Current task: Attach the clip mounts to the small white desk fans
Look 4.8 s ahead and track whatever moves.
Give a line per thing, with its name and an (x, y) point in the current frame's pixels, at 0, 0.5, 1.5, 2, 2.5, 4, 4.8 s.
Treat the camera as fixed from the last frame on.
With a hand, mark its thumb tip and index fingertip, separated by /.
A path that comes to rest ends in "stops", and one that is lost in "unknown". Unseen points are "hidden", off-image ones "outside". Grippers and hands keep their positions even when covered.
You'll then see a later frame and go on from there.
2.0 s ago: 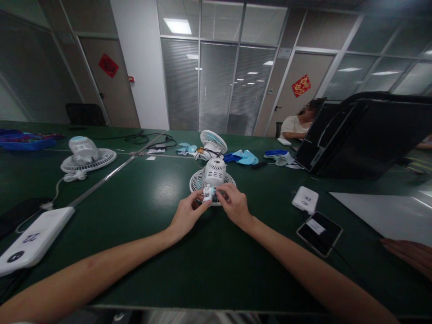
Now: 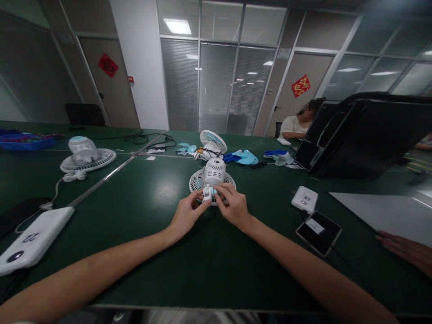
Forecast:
small white desk fan: (213, 177) (214, 177) (214, 177) (214, 177) (214, 177) (151, 153) (144, 151)
left hand: (209, 201)/(209, 192) (209, 201)/(209, 191) (209, 201)/(209, 192) (209, 201)/(208, 191) (209, 200)/(208, 191) (146, 159)/(142, 156) (102, 174)/(92, 174)
right hand: (218, 196)/(214, 187) (220, 195)/(216, 187) (218, 194)/(217, 192) (219, 193)/(217, 190) (219, 194)/(215, 187) (216, 196)/(217, 200) (215, 196)/(216, 200)

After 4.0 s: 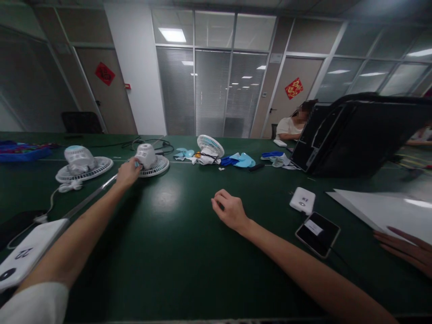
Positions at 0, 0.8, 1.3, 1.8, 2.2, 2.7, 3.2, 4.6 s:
small white desk fan: (82, 164) (82, 164) (82, 164) (82, 164) (82, 164) (82, 164) (82, 164) (92, 168)
white plastic clip mount: (67, 187) hidden hidden hidden (202, 207) (205, 205) (202, 208) (200, 205)
left hand: (143, 166)/(139, 163) (98, 183)/(88, 183) unknown
right hand: (213, 201)/(215, 205) (213, 201)/(214, 205) (213, 201)/(213, 205) (213, 201)/(214, 205) (218, 199)/(212, 195) (215, 201)/(209, 198) (210, 205)/(205, 201) (205, 216)/(197, 207)

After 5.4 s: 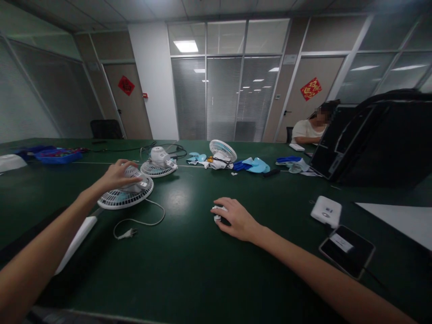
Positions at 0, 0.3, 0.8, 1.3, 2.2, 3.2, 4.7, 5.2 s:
small white desk fan: (127, 186) (143, 194) (155, 199) (161, 204) (168, 208) (205, 209) (211, 203) (212, 207)
left hand: (141, 178)/(137, 167) (158, 187)/(157, 173) (169, 189)/(170, 174) (176, 189)/(178, 174) unknown
right hand: (219, 224)/(212, 212) (196, 235)/(188, 218) (148, 297)/(157, 264) (128, 295)/(132, 281) (166, 210)/(168, 173) (212, 211)/(213, 181) (223, 221)/(229, 203) (222, 221)/(228, 206)

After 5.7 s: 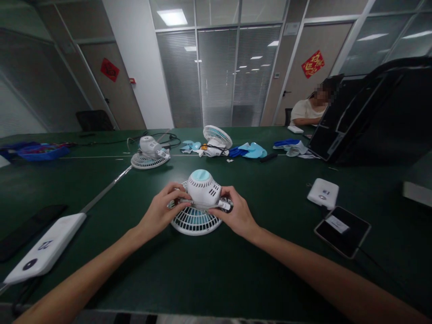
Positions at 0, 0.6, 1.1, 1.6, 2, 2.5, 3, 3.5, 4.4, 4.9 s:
small white screw knob: (228, 219) (228, 219) (228, 219) (228, 219) (228, 219) (228, 219) (228, 219) (228, 219) (235, 203) (233, 208)
left hand: (187, 205)/(191, 200) (179, 201)/(186, 194) (186, 213)/(191, 202) (191, 211)/(197, 207) (195, 209)/(198, 205) (204, 213)/(197, 208) (181, 211)/(181, 205) (169, 199)/(181, 178) (163, 193)/(171, 187) (208, 241)/(210, 231)
right hand: (211, 213)/(219, 197) (212, 212)/(218, 197) (209, 199)/(206, 198) (210, 199)/(207, 198) (210, 200)/(206, 199) (211, 201)/(208, 199) (209, 211)/(209, 184) (218, 219)/(210, 196) (237, 208)/(234, 201) (227, 197)/(228, 191)

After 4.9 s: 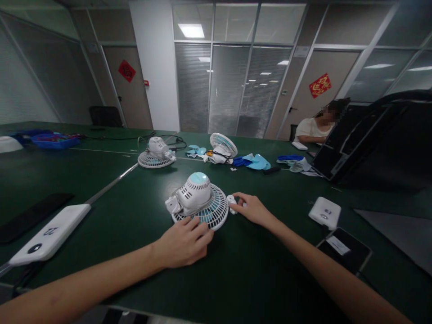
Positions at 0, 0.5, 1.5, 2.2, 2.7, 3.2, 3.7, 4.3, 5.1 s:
small white desk fan: (198, 199) (200, 192) (202, 192) (202, 192) (202, 192) (202, 192) (202, 192) (202, 192) (209, 183)
white plastic clip mount: (232, 202) (221, 216) (174, 205) (189, 213) (187, 212) (193, 214) (190, 215) (193, 213) (205, 201)
small white screw knob: (239, 215) (238, 221) (226, 188) (205, 208) (202, 210) hidden hidden hidden hidden
left hand: (209, 246)/(213, 236) (216, 231)/(218, 212) (182, 203)/(184, 196) (194, 226)/(191, 208) (193, 224)/(190, 208) (189, 220)/(193, 208) (186, 211)/(191, 208) (194, 213)/(190, 204) (205, 200)/(201, 195)
right hand: (231, 204)/(232, 199) (222, 218)/(222, 214) (223, 189)/(219, 184) (205, 211)/(201, 205) (203, 212)/(201, 208) (206, 211)/(196, 207) (206, 214)/(196, 206) (205, 212)/(199, 206) (214, 202)/(211, 194)

